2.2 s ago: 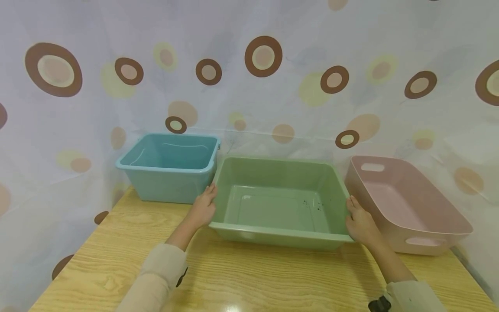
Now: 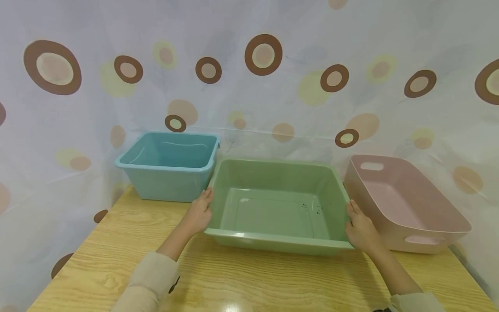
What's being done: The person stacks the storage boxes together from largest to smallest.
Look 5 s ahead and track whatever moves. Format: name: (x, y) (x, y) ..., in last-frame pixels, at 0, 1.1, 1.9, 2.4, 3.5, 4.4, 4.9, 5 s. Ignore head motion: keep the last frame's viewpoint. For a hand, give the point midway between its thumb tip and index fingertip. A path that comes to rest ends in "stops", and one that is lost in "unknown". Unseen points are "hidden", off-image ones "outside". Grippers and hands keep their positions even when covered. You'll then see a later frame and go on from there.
green plastic storage box: (279, 205) (278, 209) (278, 211) (278, 213) (276, 216) stops
left hand: (218, 195) (216, 199) (215, 201) (214, 202) stops
right hand: (349, 208) (350, 213) (350, 215) (351, 217) stops

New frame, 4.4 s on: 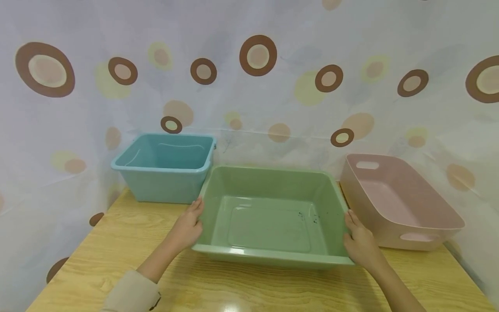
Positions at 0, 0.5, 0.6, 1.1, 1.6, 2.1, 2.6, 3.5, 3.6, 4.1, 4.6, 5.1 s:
left hand: (210, 207) (209, 207) (209, 207) (211, 208) (220, 207) (239, 201) (253, 189) (293, 177) (296, 176) (311, 175) (329, 183) (337, 190)
right hand: (347, 220) (347, 219) (347, 219) (348, 218) (364, 221) (394, 227) (415, 226) (418, 215) (418, 212) (420, 213) (423, 217) (425, 218)

